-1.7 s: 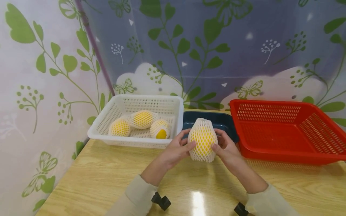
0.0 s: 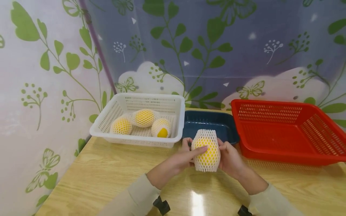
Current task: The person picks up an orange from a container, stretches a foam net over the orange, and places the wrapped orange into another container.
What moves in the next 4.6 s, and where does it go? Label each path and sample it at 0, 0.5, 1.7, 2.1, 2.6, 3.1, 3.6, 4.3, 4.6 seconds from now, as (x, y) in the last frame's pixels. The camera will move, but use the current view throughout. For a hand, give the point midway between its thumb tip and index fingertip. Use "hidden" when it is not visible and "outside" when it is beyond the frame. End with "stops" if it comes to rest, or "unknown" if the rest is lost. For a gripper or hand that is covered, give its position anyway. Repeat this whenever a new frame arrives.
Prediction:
orange wrapped in white foam net: (206, 151) (207, 153) (200, 153) (171, 123) (140, 111) (130, 113) (142, 122) (145, 126) (146, 128)
left hand: (200, 142) (198, 143) (195, 143) (168, 116) (141, 105) (133, 107) (144, 119) (147, 124) (150, 125)
right hand: (213, 139) (211, 143) (210, 141) (201, 132) (179, 123) (170, 126) unknown

